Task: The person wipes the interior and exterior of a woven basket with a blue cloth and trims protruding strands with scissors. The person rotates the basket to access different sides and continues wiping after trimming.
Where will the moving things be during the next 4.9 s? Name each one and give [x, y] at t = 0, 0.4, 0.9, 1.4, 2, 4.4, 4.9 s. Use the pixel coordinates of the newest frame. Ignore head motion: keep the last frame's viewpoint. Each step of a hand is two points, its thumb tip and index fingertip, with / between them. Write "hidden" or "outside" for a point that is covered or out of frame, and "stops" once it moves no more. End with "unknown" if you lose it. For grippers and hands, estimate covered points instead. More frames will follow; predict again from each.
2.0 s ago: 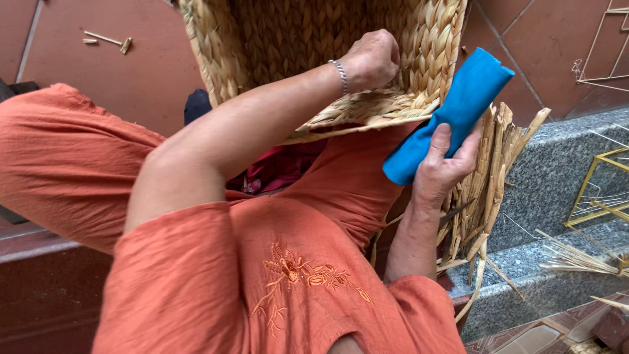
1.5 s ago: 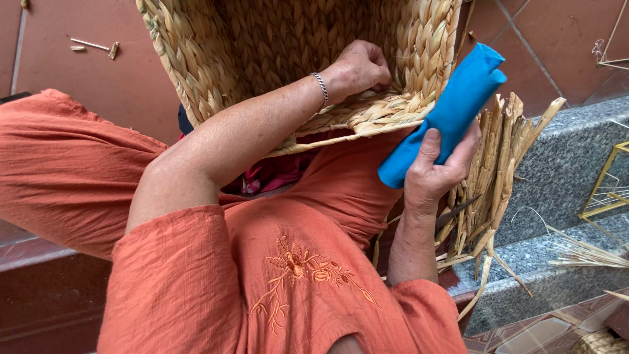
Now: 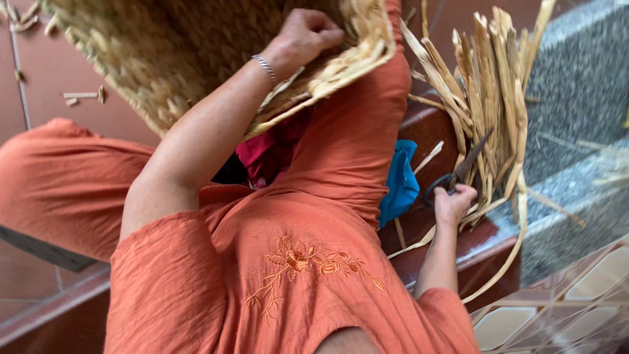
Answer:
woven basket: [221, 39] [259, 47] [279, 48] [286, 49] [292, 47] [279, 33] [222, 37]
black-handled scissors: [458, 175] [497, 112] [360, 46] [353, 45] [333, 41] [329, 42] [448, 135]
left hand: [340, 36]/[337, 38] [346, 42]/[345, 45] [352, 41]/[349, 48] [352, 39]/[351, 43] [295, 80]/[291, 67] [271, 10]/[261, 10] [123, 68]/[114, 58]
right hand: [441, 186]/[463, 184] [479, 146]/[514, 107] [392, 80]/[407, 30] [376, 69]/[407, 43] [368, 76]/[369, 13] [355, 90]/[355, 25] [441, 147]/[448, 140]

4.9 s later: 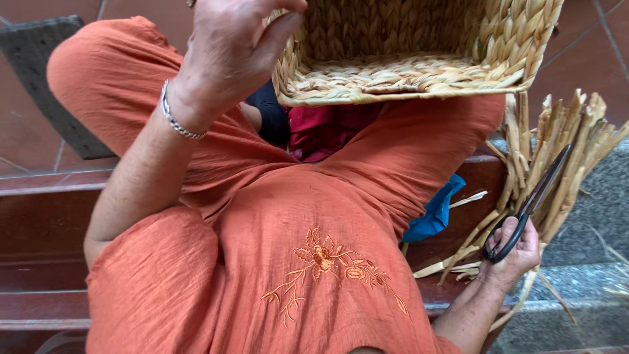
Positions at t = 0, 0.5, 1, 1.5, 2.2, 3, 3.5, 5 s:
woven basket: [413, 34] [402, 27] [399, 30] [405, 31] [400, 33] [402, 34] [400, 32] hidden
black-handled scissors: [526, 211] [440, 67] [371, 35] [349, 49] [363, 12] [361, 19] [338, 31] [308, 77]
left hand: [290, 17]/[287, 2] [249, 36]/[283, 24] [250, 43]/[279, 33] [251, 43]/[278, 33] [242, 32]/[275, 22] [246, 35]/[274, 28] [248, 36]/[274, 26] unknown
right hand: [509, 217]/[516, 213] [424, 147]/[431, 101] [388, 122]/[381, 85] [363, 124]/[356, 85] [375, 96]/[372, 59] [365, 99]/[364, 64] [344, 105]/[344, 63] [355, 88]/[335, 91]

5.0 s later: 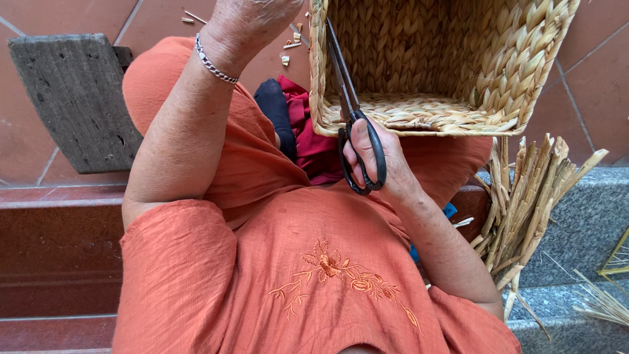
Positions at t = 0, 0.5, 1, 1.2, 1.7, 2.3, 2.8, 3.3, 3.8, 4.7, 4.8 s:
woven basket: hidden hidden [430, 60] [419, 67] [400, 75] [410, 78] [408, 77] [413, 65] [429, 42] outside outside
blue cloth: [448, 211] [448, 211] [448, 211] [448, 211] [448, 211] [469, 247] [575, 237] [359, 133] [331, 161] outside [237, 75]
black-handled scissors: [352, 113] [347, 115] [510, 185] [513, 236] [487, 258] [461, 255] stops
right hand: [360, 122]/[338, 123] [348, 134]/[342, 146] [487, 202]/[496, 178] [499, 234]/[514, 232] [448, 241]/[465, 235] [419, 235]/[439, 214] [507, 202]/[558, 192] [356, 149]/[352, 124] [358, 157]/[357, 133] outside [315, 83]/[283, 55]

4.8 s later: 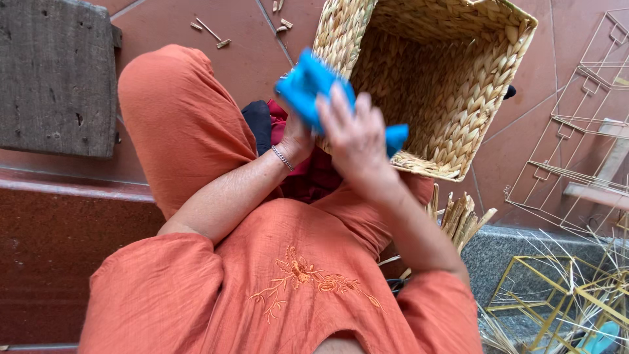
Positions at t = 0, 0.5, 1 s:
woven basket: [423, 79] [404, 79] [408, 76]
blue cloth: [324, 98] [433, 42] hidden
left hand: [310, 93]/[323, 82] [340, 110]/[322, 72] [346, 46]/outside
right hand: [339, 120]/[326, 92] [435, 41]/[469, 6] unknown

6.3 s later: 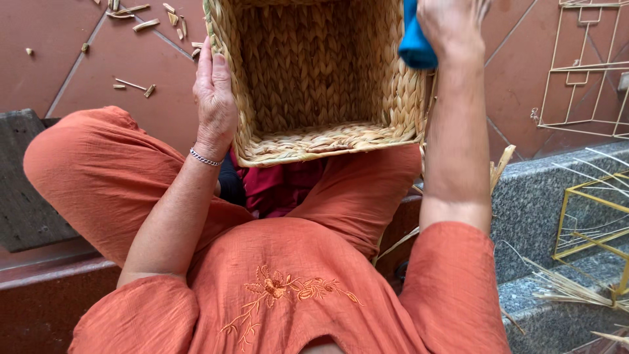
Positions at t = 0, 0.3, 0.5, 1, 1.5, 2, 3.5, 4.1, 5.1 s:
woven basket: [322, 69] [319, 78] [320, 85] [325, 90] [320, 94] [312, 98] [314, 96] [303, 93] [321, 66]
blue cloth: hidden hidden [423, 109] [249, 167] [378, 137] [413, 146] [422, 145] [424, 139] [431, 99]
left hand: [219, 56]/[209, 30] [221, 55]/[212, 29] [222, 52]/[212, 27] [212, 50]/[218, 34] [213, 51]/[219, 49] [236, 71]/[202, 38] [344, 173]/[351, 147] [410, 157]/[407, 151] [365, 165]/[366, 161]

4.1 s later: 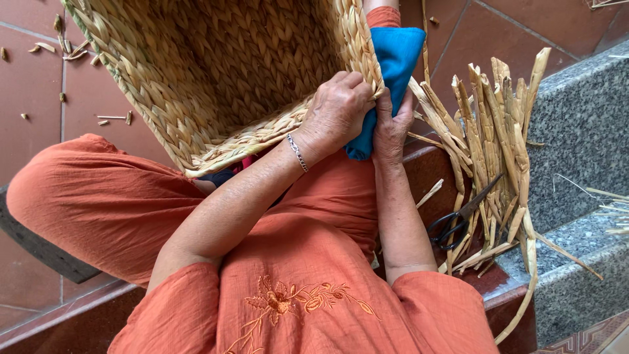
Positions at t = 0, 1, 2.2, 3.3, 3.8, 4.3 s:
woven basket: [231, 69] [225, 32] [238, 48] [269, 33] [265, 8] [275, 14]
blue cloth: [391, 79] [350, 27] [290, 107] [161, 164] [176, 36] [220, 155]
left hand: [370, 105]/[363, 99] [312, 128]/[312, 122] [178, 130]/[158, 114] [185, 120]/[207, 102] [180, 108]/[203, 85] [178, 65]/[174, 41]
right hand: [387, 90]/[389, 79] [350, 56]/[353, 6] [299, 125]/[285, 103] [191, 185]/[157, 169] outside [258, 174]/[229, 147]

